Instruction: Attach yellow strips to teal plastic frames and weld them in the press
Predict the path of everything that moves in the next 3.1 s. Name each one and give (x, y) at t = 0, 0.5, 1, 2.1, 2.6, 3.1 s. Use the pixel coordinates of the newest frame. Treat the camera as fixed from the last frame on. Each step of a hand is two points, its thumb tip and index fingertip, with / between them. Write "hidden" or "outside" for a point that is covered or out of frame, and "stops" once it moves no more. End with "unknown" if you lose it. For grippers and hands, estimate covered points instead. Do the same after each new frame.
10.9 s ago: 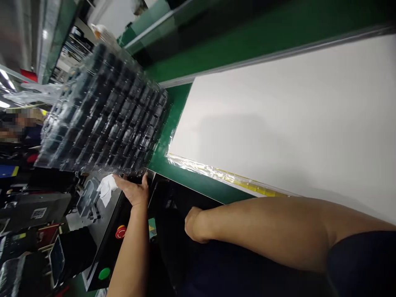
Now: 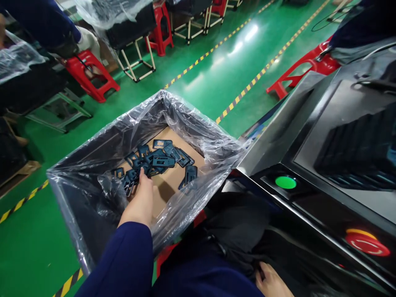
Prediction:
bunch of teal plastic frames: hidden hidden (148, 187) (159, 195) (155, 195) (150, 195)
left hand: (151, 165)/(149, 167) (141, 167)/(141, 170) (142, 189)/(143, 189) (153, 194)/(153, 195) unknown
right hand: (259, 267)/(255, 266) (257, 264)/(253, 264) (256, 259)/(253, 264) (264, 270)/(257, 265) (261, 268)/(255, 264) (261, 267)/(256, 265)

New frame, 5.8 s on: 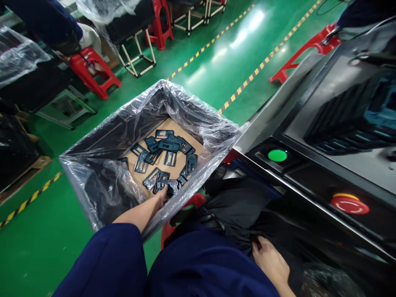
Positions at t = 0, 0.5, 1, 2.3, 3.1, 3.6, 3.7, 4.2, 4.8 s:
bunch of teal plastic frames: (171, 190) (171, 186) (170, 183) hidden (163, 179) (162, 178) (163, 180) (171, 189) (169, 192)

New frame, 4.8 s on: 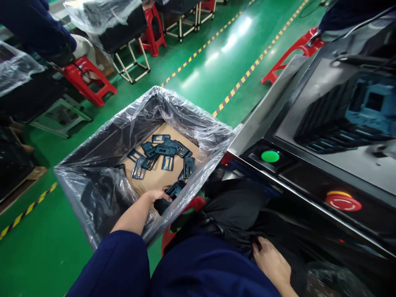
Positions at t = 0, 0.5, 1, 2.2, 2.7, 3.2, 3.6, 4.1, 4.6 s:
bunch of teal plastic frames: (167, 198) (158, 201) (172, 189) (162, 178) (247, 221) (310, 268) outside outside outside
left hand: (172, 199)/(174, 193) (160, 204)/(163, 195) (172, 190)/(170, 184) (167, 176)/(164, 173) (244, 220)/(245, 202) unknown

